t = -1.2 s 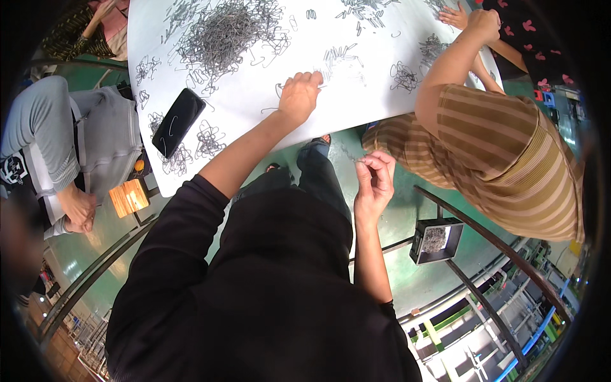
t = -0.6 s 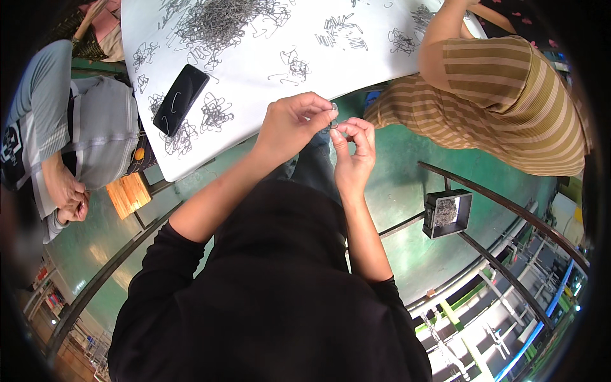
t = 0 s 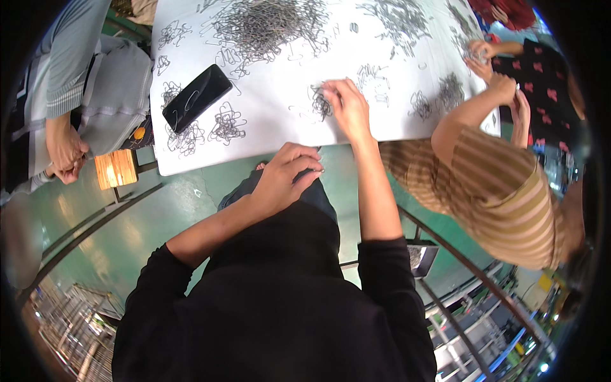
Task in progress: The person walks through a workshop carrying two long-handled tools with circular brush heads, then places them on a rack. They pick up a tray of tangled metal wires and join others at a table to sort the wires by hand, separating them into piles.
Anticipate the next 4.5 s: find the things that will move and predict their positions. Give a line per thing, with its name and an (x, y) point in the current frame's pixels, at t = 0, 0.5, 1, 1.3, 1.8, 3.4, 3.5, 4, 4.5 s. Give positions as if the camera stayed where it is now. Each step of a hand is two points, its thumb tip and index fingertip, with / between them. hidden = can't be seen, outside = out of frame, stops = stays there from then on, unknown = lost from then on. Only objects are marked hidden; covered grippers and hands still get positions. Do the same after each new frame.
small tangle of metal wires: hidden (325, 80) (335, 175) (352, 172) (366, 164) hidden hidden hidden hidden
small tangle of metal wires: hidden hidden hidden hidden hidden hidden (333, 34) (368, 101) (346, 182)
left hand: (315, 175)/(319, 168) (312, 171)/(313, 165) (318, 178)/(322, 172) (336, 178)/(337, 172) (359, 98)/(362, 94) (330, 174)/(333, 168) (331, 170)/(333, 163) (327, 176)/(326, 171) (335, 180)/(340, 177)
right hand: (328, 94)/(329, 88) (331, 83)/(332, 82) (338, 179)/(338, 176) (350, 174)/(354, 174) (371, 174)/(377, 174) (340, 43)/(342, 44) (333, 33)/(338, 34) (367, 101)/(363, 105) (354, 182)/(351, 178)

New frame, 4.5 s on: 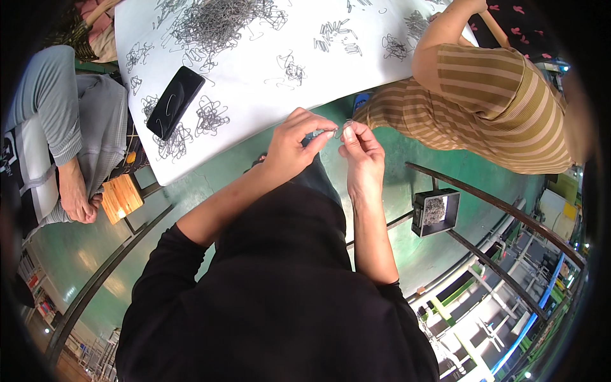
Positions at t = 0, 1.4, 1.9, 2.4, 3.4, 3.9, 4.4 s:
small tangle of metal wires: (339, 132) (350, 120) (345, 120) hidden hidden hidden hidden
small tangle of metal wires: hidden hidden hidden (288, 6) (357, 141) (370, 125) (366, 124)
left hand: (327, 134)/(332, 128) (356, 104)/(355, 102) (332, 123)/(335, 117) (335, 125)/(335, 117) (340, 142)/(345, 135) (356, 134)/(364, 124) (354, 68)/(360, 59)
right hand: (347, 129)/(344, 127) (351, 124)/(354, 122) (348, 124)/(349, 120) (288, 5)/(295, 5) (365, 144)/(369, 142) (374, 126)/(373, 125) (375, 131)/(379, 127)

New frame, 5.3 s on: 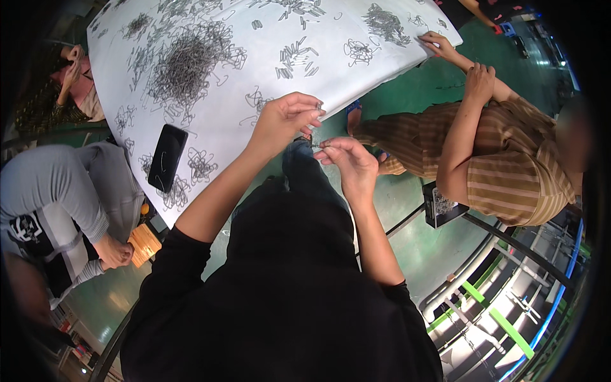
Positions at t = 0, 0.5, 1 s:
left hand: (316, 112)/(319, 106) (304, 151)/(309, 145) (286, 173)/(286, 165)
right hand: (331, 146)/(327, 144) (311, 157)/(315, 153) (255, 97)/(249, 88)

